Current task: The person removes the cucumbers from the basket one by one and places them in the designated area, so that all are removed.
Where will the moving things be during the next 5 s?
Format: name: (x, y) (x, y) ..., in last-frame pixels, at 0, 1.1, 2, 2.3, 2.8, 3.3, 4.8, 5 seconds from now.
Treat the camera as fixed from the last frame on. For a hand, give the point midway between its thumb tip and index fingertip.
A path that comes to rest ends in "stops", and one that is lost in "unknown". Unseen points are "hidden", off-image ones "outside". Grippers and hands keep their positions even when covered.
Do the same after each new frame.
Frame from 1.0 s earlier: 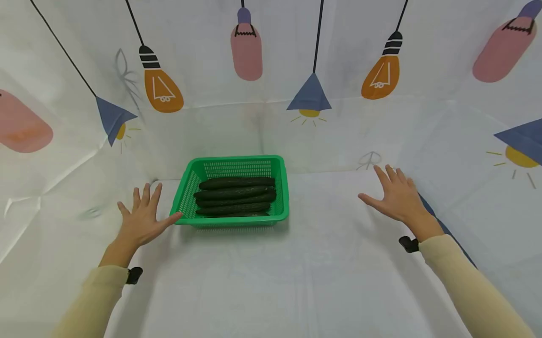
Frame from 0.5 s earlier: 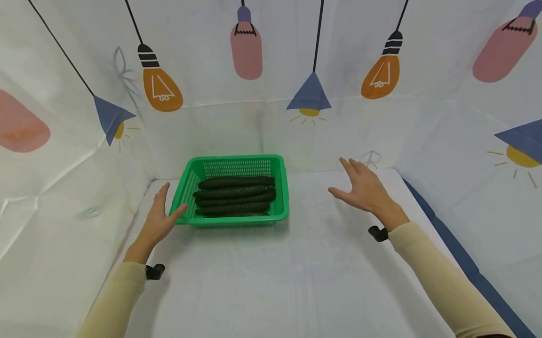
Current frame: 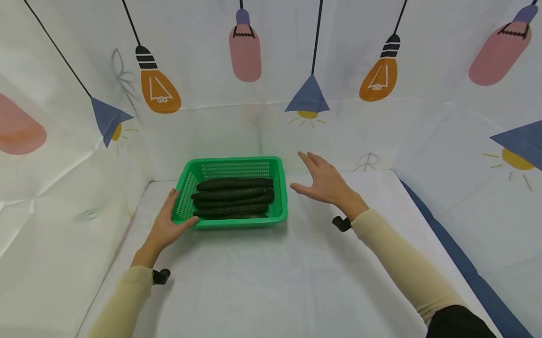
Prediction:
straight dark green cucumber: (231, 194) (231, 194) (231, 194) (231, 194) (231, 194) (231, 194) (227, 177) (233, 171)
right hand: (297, 169) (233, 168) (231, 184) (234, 189) (237, 193) (238, 194) (237, 177) (244, 172)

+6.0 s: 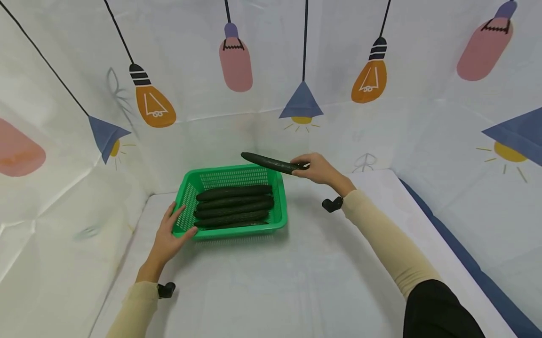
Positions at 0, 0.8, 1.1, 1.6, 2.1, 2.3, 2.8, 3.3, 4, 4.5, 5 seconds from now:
straight dark green cucumber: (276, 164) (315, 171) (319, 175) (319, 185) (321, 187) (321, 186) (322, 186) stops
right hand: (293, 168) (330, 176) (333, 180) (332, 186) (336, 186) (336, 185) (336, 185) (337, 183) (340, 183) (338, 178) (318, 167)

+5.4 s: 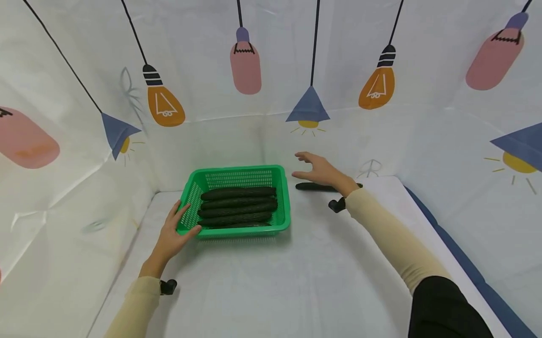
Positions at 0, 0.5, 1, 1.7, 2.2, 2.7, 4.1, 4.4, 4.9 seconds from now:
right hand: (296, 165) (269, 165) (252, 168) (246, 179) (245, 188) (244, 192) stops

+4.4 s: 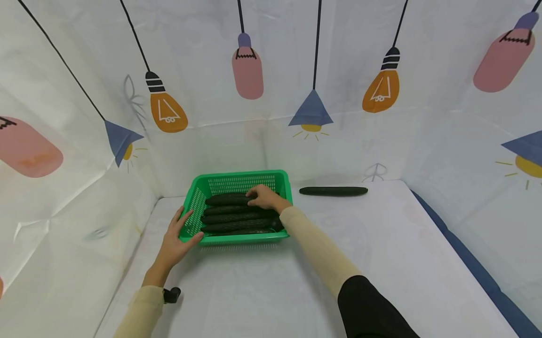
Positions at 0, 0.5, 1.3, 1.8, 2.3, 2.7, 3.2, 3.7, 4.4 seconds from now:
slightly curved dark green cucumber: (243, 198) (244, 198) (244, 198) (243, 198) (242, 198) (242, 197) (240, 189) (254, 179) (290, 177)
right hand: (245, 201) (246, 198) (246, 200) (243, 202) (238, 202) (239, 197) (238, 189) (257, 178) (295, 177)

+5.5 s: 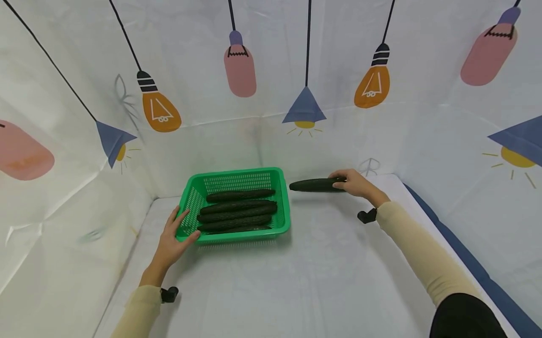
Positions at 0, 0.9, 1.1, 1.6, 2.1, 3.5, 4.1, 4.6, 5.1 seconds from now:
slightly curved dark green cucumber: (327, 183) (335, 195) stops
right hand: (333, 182) (339, 194) (338, 193) (337, 195) (337, 193) (323, 180) (302, 178) (283, 180) (262, 182)

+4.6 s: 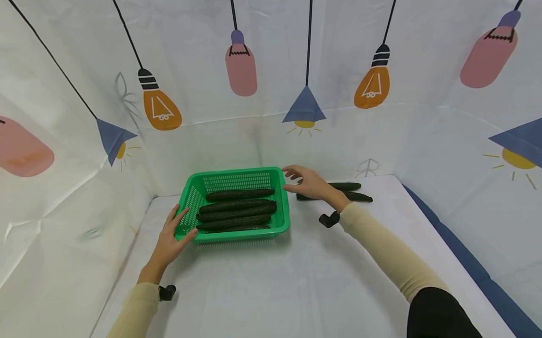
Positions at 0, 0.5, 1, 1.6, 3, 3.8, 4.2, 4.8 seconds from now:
right hand: (283, 180) (262, 181) (247, 184) (242, 187) (241, 202) (242, 204) stops

